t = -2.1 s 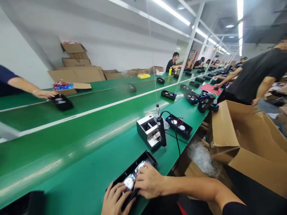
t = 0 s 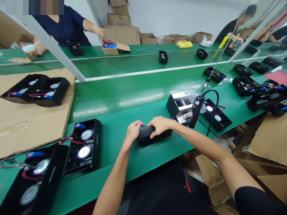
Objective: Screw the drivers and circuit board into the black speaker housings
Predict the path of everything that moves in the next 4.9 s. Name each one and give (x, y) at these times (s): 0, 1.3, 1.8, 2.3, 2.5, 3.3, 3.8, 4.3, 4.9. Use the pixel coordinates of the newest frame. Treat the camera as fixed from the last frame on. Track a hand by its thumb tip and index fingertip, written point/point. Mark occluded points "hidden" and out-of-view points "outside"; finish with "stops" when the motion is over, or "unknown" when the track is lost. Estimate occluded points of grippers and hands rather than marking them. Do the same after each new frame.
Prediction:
black speaker housing with two drivers: (154, 133) hidden (151, 79) (156, 83) stops
black speaker housing with two drivers: (84, 146) hidden hidden (79, 148) (107, 144) (153, 143) stops
right hand: (150, 139)/(152, 131) (163, 135)/(158, 127) unknown

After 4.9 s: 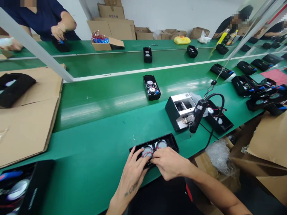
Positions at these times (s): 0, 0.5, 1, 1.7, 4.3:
black speaker housing with two drivers: (154, 150) (153, 148) (152, 142) (152, 141) (156, 147)
black hanging electric screwdriver: (198, 116) (198, 116) (198, 116) (198, 116) (206, 117)
left hand: (145, 164)/(151, 158) (148, 160)/(149, 156) (147, 152)/(145, 141) (147, 151)/(144, 141) (151, 155)/(152, 155)
right hand: (157, 166)/(153, 164) (157, 159)/(150, 159) (151, 150)/(147, 146) (148, 152)/(147, 145) (195, 119)/(198, 116)

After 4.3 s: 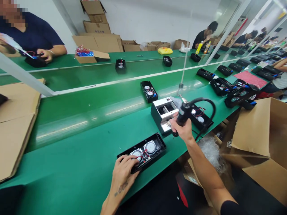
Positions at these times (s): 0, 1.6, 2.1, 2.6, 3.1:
black hanging electric screwdriver: (182, 118) (174, 162) (206, 116) (181, 118) (165, 150)
right hand: (171, 121)/(176, 118) (149, 160)/(156, 154) (186, 113)/(194, 110) (170, 121)/(175, 119) (141, 159)/(148, 147)

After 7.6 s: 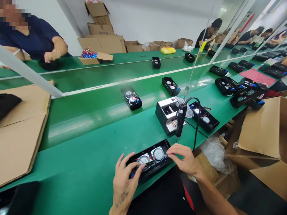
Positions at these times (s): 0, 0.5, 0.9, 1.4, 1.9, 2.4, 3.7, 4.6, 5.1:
black speaker housing with two drivers: (150, 160) (149, 161) (151, 161) (151, 161) (149, 152) (149, 151) (151, 160) (150, 158) (150, 156)
black hanging electric screwdriver: (181, 119) (181, 119) (181, 119) (181, 119) (181, 119) (181, 119) (181, 119) (190, 131) (199, 144)
left hand: (141, 164)/(140, 164) (143, 180)/(141, 172) (141, 178)/(147, 171) (142, 178)/(150, 170) (144, 164)/(141, 155) (144, 164)/(142, 153) (143, 174)/(148, 170) (145, 168)/(146, 166) (147, 166)/(148, 166)
right hand: (168, 154)/(165, 155) (157, 169)/(152, 172) (158, 169)/(154, 174) (158, 175)/(153, 174) (150, 160)/(143, 157) (147, 164)/(145, 158) (177, 122)/(182, 117) unknown

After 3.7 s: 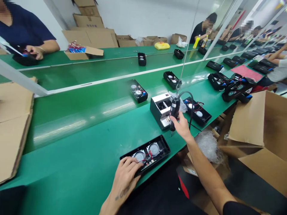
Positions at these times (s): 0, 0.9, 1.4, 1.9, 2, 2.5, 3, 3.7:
black hanging electric screwdriver: (174, 113) (183, 125) (191, 136) (182, 138) (182, 138) (182, 138) (177, 131) (177, 129)
left hand: (138, 170)/(143, 165) (140, 163)/(142, 161) (142, 161)/(144, 161) (142, 162)/(143, 161) (142, 162)/(144, 161) (142, 162)/(144, 161) (142, 166)/(144, 165) (142, 165)/(144, 165)

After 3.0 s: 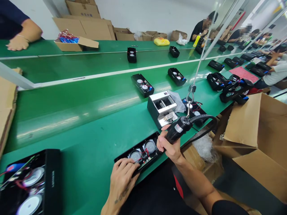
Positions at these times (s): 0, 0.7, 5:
black hanging electric screwdriver: (175, 133) (175, 130) (140, 157)
right hand: (159, 137)/(163, 131) (160, 135)/(163, 129) (118, 168)/(128, 151)

